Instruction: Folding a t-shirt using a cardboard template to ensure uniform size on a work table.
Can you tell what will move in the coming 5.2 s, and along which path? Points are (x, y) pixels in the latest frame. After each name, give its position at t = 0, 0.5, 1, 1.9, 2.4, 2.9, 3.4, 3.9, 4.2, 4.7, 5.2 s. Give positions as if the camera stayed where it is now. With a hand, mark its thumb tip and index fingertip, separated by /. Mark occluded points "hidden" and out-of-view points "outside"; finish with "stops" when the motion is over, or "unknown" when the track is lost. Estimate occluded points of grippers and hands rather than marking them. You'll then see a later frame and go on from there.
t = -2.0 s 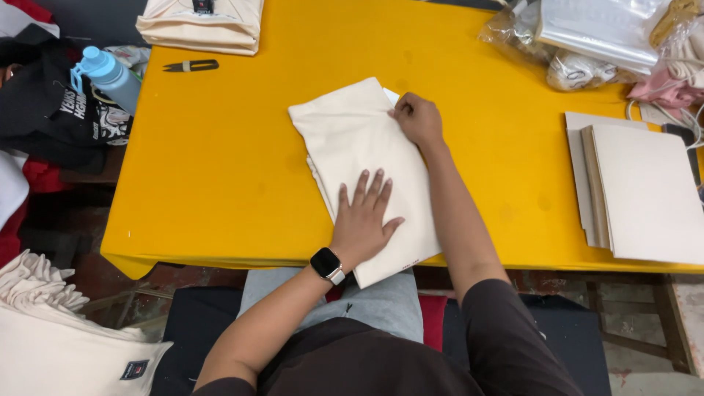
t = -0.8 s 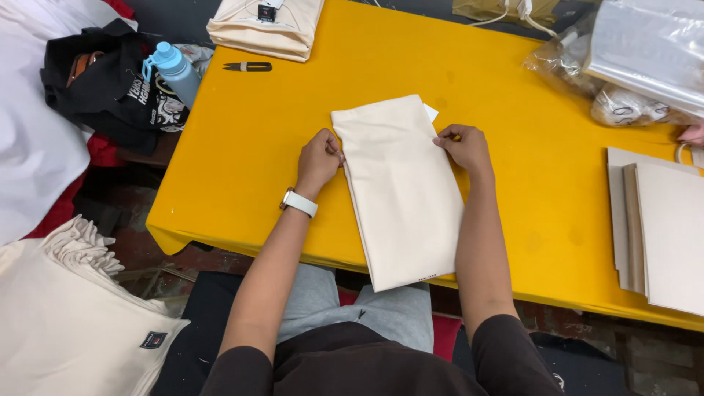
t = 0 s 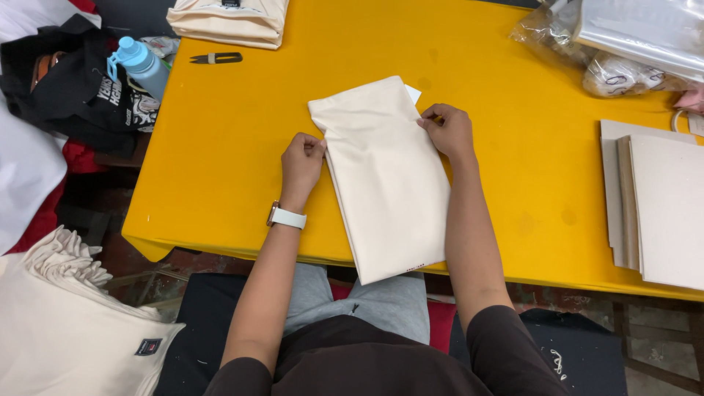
cream t-shirt with red logo: (382, 178) (381, 179) (393, 115) (412, 188) (411, 164) (395, 158) (391, 147) (395, 157) (397, 159) (393, 157) (392, 155)
left hand: (320, 145)/(317, 142) (325, 137)/(320, 137) (320, 45)/(296, 41) (391, 224)/(406, 217) (403, 210)/(406, 208) (378, 206)/(383, 213) (429, 205)/(432, 197) (448, 241)/(448, 226) (380, 235)/(354, 212) (356, 233)/(357, 229) (352, 232)/(356, 232)
right hand: (423, 121)/(422, 116) (426, 119)/(425, 115) (474, 30)/(488, 19) (414, 269)/(419, 258) (399, 239)/(402, 234) (386, 215)/(389, 207) (441, 184)/(447, 182) (471, 225)/(461, 220) (394, 233)/(377, 215) (363, 201)/(368, 195) (371, 203)/(373, 194)

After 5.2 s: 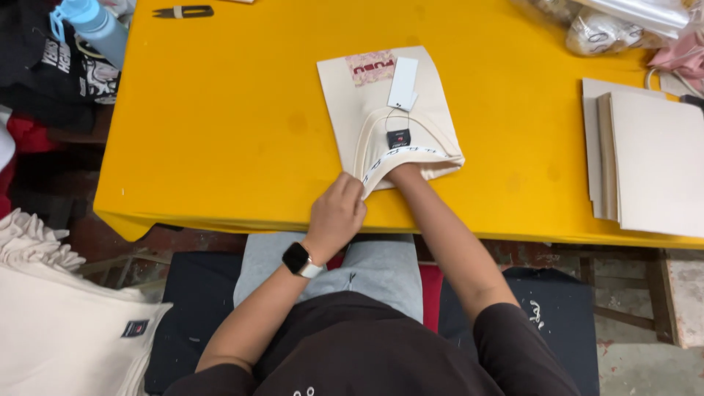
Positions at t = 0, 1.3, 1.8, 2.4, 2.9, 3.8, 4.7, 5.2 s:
cream t-shirt with red logo: (389, 117) (393, 119) (396, 117) (391, 118) (388, 116) (387, 116) (389, 115) (292, 39)
left hand: (352, 198)/(357, 197) (365, 206)/(365, 200) (370, 207)/(366, 197) (368, 202)/(366, 203) (348, 199)/(353, 198) (446, 176)/(443, 160) (374, 209)/(387, 194) (270, 70)/(266, 46)
right hand: (368, 169)/(368, 160) (385, 203)/(373, 194) (367, 209)/(378, 181) (464, 164)/(466, 169) (452, 174)/(454, 168) (460, 178)/(457, 177) (445, 153)/(422, 161) (409, 183)/(412, 179)

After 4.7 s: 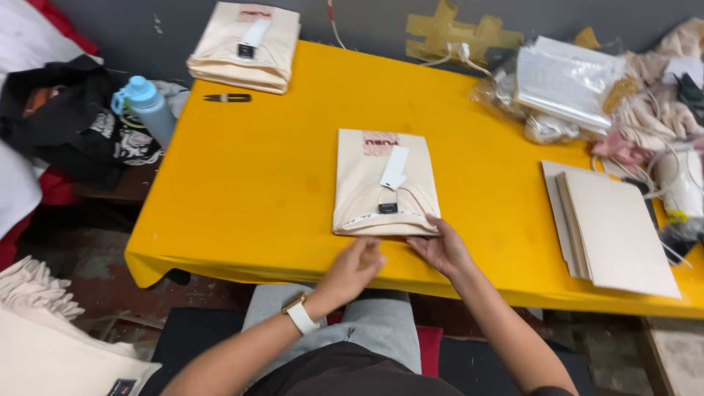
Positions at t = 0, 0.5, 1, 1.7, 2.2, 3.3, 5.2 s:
cream t-shirt with red logo: (385, 183) (312, 122) (245, 28) (254, 55) stops
cream t-shirt with red logo: (55, 358) (55, 358) (55, 358) (55, 358) outside outside (294, 122)
left hand: (375, 257)/(386, 245) (293, 142)/(290, 126) (239, 45)/(240, 47) outside (128, 364)/(127, 366) outside outside
right hand: (433, 215)/(414, 223) (404, 238)/(406, 235) (407, 239)/(409, 235) (183, 377)/(177, 372) (175, 361)/(173, 345) (93, 322)/(93, 312) (460, 216)/(461, 229)

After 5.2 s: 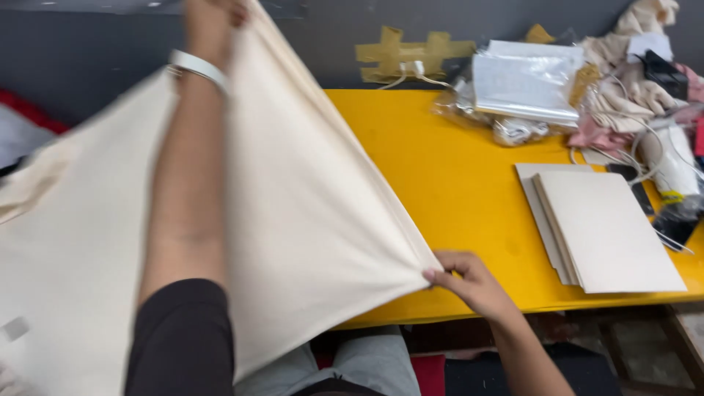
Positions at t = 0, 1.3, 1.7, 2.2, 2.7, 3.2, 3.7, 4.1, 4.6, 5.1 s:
cream t-shirt with red logo: (236, 220) (351, 244) (350, 240) (300, 240) (320, 243) (306, 253) (342, 236) (323, 223) (316, 228) (341, 230)
left hand: (266, 13)/(269, 15) (216, 359)/(205, 363) (239, 338)/(214, 343) (227, 344)/(210, 348) (222, 344)/(213, 345) (203, 354)/(191, 355) (211, 193)/(212, 194) (221, 186)/(214, 186) (211, 183)/(198, 175) (282, 147)/(282, 136)
right hand: (426, 275)/(431, 287) (518, 258)/(533, 257) (239, 292)/(221, 289) (193, 309)/(186, 308) (245, 228)/(243, 216) (443, 229)/(451, 209) (325, 161)/(316, 152) (278, 133)/(286, 123) (336, 109)/(340, 109) (456, 155)/(469, 153)

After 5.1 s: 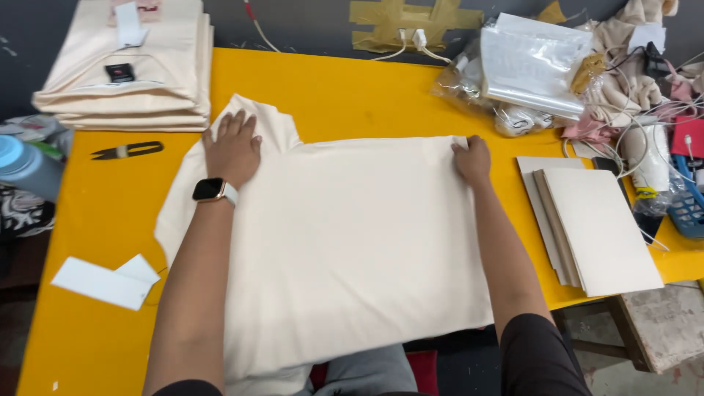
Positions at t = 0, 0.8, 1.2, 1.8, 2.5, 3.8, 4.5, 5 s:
cream t-shirt with red logo: (341, 242) (374, 236) (387, 242) (394, 259) (393, 270) (376, 250) (375, 238) (378, 255)
left hand: (260, 137)/(258, 122) (183, 257)/(181, 257) outside (256, 391)/outside outside (217, 192)/(199, 184) (241, 189)/(224, 164) (192, 294)/(190, 259)
right hand: (457, 145)/(468, 144) (521, 228)/(530, 226) (556, 315)/(568, 297) (504, 282)/(513, 260) (216, 380)/(213, 376) (287, 106)/(299, 100) (325, 125)/(336, 110) (526, 259)/(527, 254)

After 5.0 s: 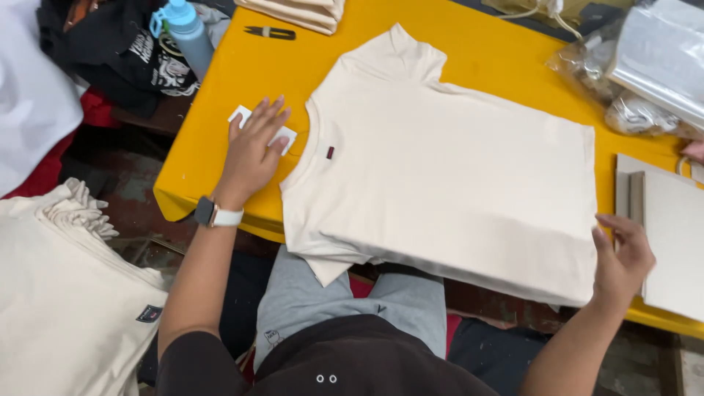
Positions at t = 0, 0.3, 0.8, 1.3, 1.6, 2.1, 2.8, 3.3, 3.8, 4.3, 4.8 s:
cream t-shirt with red logo: (440, 181) (443, 182) (434, 182) (421, 166) (421, 166) (421, 166) (432, 153) (421, 155) (438, 182) stops
grey cardboard sheet: (675, 244) (675, 244) (675, 244) (675, 250) (530, 215) (487, 199) (482, 210) (483, 198) (381, 165) (372, 156) (372, 158)
left hand: (294, 135)/(299, 112) (308, 104)/(310, 108) (340, 100)/(337, 77) (457, 225)/(465, 194) (495, 249)/(492, 218) (399, 215)/(405, 193) (321, 82)/(319, 75) (315, 112)/(311, 86) (309, 172)/(304, 150) (298, 153)/(292, 161) (301, 169)/(292, 171)
right hand: (585, 223)/(588, 219) outside (578, 372)/(570, 341) (641, 287)/(654, 286) (585, 286)/(581, 284) (521, 208)/(526, 188) (520, 204)/(528, 189) (528, 177)/(531, 161) (398, 132)/(397, 114) (351, 211)/(339, 164) (347, 213)/(336, 168)

